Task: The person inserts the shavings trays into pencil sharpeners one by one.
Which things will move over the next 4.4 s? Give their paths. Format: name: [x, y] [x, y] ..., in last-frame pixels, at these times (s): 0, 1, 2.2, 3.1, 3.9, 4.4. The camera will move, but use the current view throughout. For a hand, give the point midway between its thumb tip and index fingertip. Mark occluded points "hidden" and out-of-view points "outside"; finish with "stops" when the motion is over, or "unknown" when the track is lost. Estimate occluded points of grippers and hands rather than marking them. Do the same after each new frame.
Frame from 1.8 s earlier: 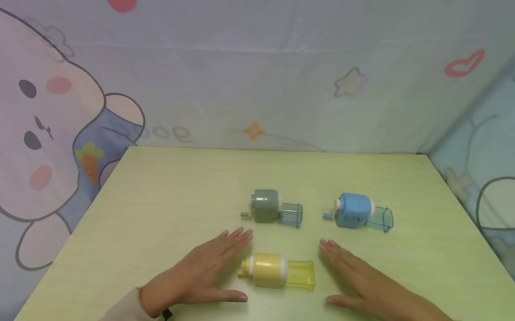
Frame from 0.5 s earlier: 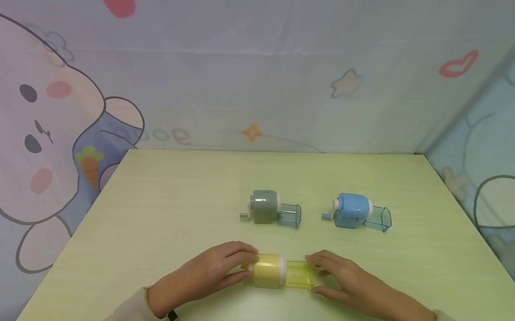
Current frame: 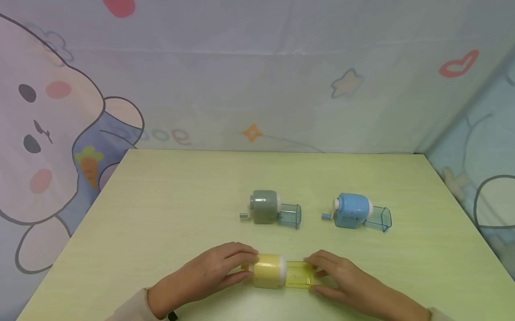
clear yellow shavings tray: [299, 275] [296, 275] [292, 274] stops
right hand: [309, 267] [305, 268] [296, 267] [291, 265] stops

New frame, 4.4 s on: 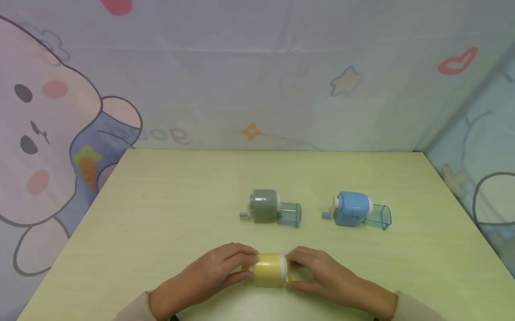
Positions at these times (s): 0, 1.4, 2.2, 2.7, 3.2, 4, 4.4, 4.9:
left hand: [261, 260] [262, 261] [262, 260] [261, 252] [260, 240] [261, 226] [261, 217] [263, 208]
right hand: [290, 265] [283, 264] [283, 263] [288, 261] [298, 247] [309, 225] [308, 217] [306, 213]

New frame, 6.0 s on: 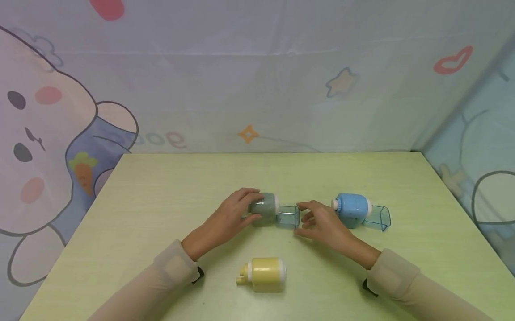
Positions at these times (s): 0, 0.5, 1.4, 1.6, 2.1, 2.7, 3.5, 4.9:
right hand: [300, 213] [299, 213] [298, 214] [297, 213] [294, 213] [290, 210] [284, 210] [279, 211]

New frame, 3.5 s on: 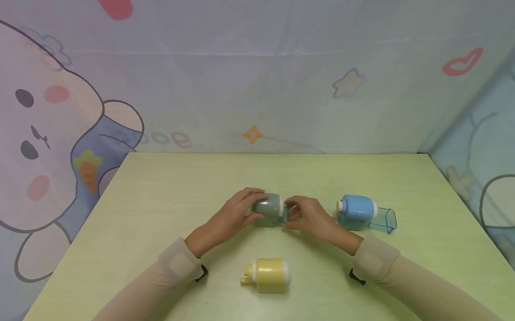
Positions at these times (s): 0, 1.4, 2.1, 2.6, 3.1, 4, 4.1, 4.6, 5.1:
left hand: [272, 204] [272, 204] [272, 204] [272, 204] [272, 204] [288, 203] [291, 203] [300, 201] [309, 200]
right hand: [288, 211] [283, 211] [281, 211] [281, 211] [285, 209] [317, 196] [322, 194] [348, 187] [373, 190]

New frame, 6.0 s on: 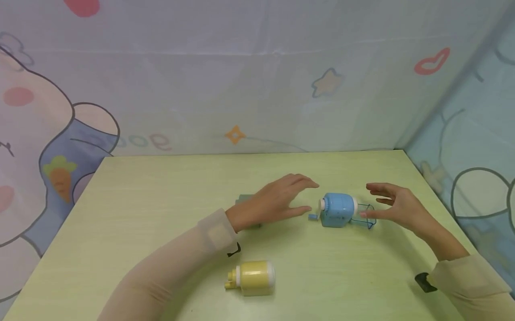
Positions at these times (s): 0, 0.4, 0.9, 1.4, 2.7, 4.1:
clear blue shavings tray: [364, 216] [364, 216] [364, 216] [363, 214] [360, 215] [348, 220]
left hand: [316, 195] [326, 198] [332, 205] stops
right hand: [363, 197] [363, 201] [364, 207] [364, 210] [360, 211] [344, 210]

